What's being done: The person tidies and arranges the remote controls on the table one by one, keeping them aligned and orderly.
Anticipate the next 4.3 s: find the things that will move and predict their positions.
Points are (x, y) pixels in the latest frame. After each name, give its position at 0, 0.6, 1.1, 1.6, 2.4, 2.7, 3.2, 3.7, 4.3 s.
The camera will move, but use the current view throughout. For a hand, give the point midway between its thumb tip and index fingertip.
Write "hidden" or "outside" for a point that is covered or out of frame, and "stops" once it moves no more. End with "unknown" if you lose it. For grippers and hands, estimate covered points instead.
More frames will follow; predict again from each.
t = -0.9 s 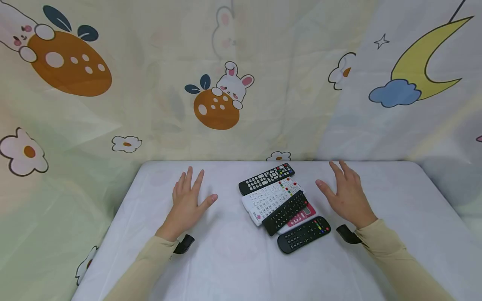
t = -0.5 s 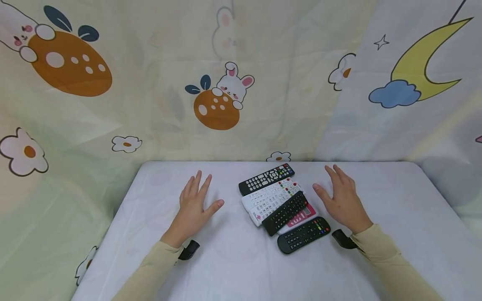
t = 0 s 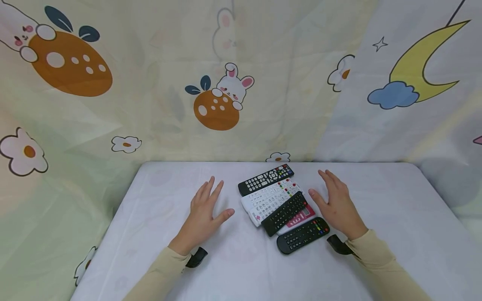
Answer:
slim black remote: (285, 213) (285, 213) (285, 213) (285, 213) (283, 214) (280, 212) (274, 208) (262, 205) (243, 201)
left hand: (229, 197) (247, 206) (263, 218) (271, 228) (274, 225) (271, 225) (265, 222) (255, 219) (238, 216)
right hand: (318, 181) (311, 188) (306, 193) (301, 197) (300, 195) (297, 192) (289, 187) (274, 183) (251, 177)

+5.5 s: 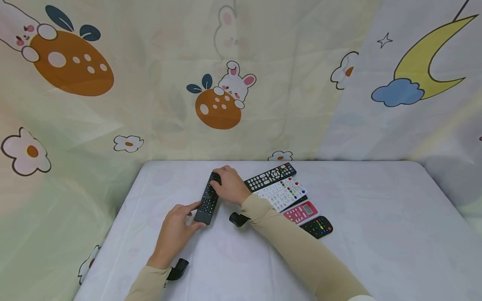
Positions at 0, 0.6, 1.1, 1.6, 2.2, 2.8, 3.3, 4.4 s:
slim black remote: (209, 199) (197, 200) (191, 202) stops
left hand: (203, 216) (191, 216) (186, 218) (185, 218) (183, 216) (187, 202) (200, 196) (235, 178)
right hand: (213, 176) (202, 180) (196, 185) (194, 186) (199, 178) (214, 173) (235, 168) (271, 154)

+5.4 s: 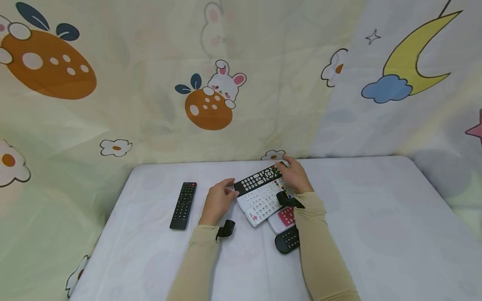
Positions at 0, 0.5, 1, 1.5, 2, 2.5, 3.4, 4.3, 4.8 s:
long black remote with white buttons: (260, 179) (259, 178) (260, 176) (256, 174) (252, 177) (241, 185) (229, 190) (214, 197) (206, 201)
left hand: (238, 186) (239, 188) (239, 186) (235, 184) (233, 189) (226, 199) (218, 209) (205, 220) (198, 224)
right hand: (283, 159) (282, 161) (283, 159) (281, 157) (278, 157) (264, 159) (244, 159) (224, 165) (212, 169)

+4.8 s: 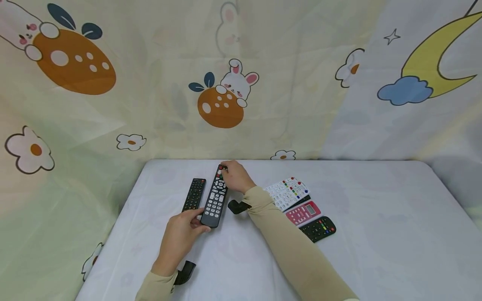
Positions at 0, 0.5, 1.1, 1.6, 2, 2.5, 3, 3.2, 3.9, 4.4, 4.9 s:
left hand: (207, 220) (203, 222) (203, 224) (204, 225) (204, 225) (204, 222) (208, 216) (212, 214) (233, 206) (250, 203) (255, 206)
right hand: (222, 167) (215, 169) (214, 172) (214, 173) (213, 173) (214, 171) (225, 168) (235, 167) (268, 166) (288, 168) (296, 171)

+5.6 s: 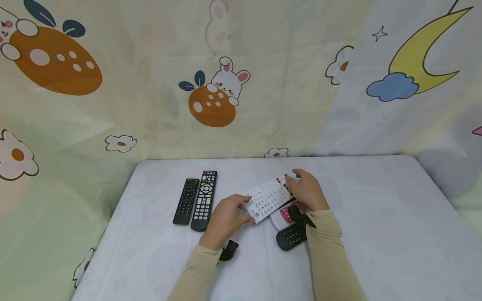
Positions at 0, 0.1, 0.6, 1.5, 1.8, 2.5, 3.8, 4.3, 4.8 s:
white remote with pink logo: (272, 201) (272, 201) (271, 201) (266, 199) (264, 198) (256, 194) (238, 195) (233, 197) (228, 199)
left hand: (253, 211) (254, 212) (256, 214) (253, 212) (251, 211) (246, 209) (232, 213) (227, 215) (225, 217)
right hand: (293, 174) (294, 174) (295, 177) (289, 175) (287, 172) (278, 167) (250, 164) (241, 165) (233, 167)

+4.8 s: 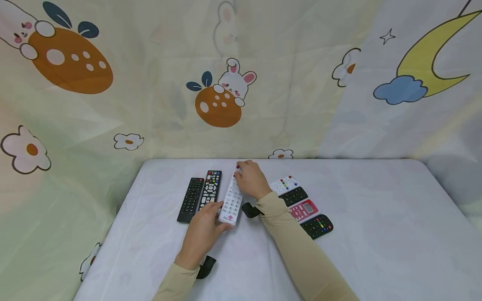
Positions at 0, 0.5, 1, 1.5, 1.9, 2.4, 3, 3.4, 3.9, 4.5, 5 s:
left hand: (228, 216) (225, 216) (225, 218) (226, 218) (226, 218) (226, 219) (226, 219) (226, 216) (230, 209) (240, 202) (249, 201)
right hand: (238, 167) (232, 169) (229, 173) (227, 172) (227, 173) (226, 174) (228, 174) (237, 171) (253, 169) (270, 169) (278, 169)

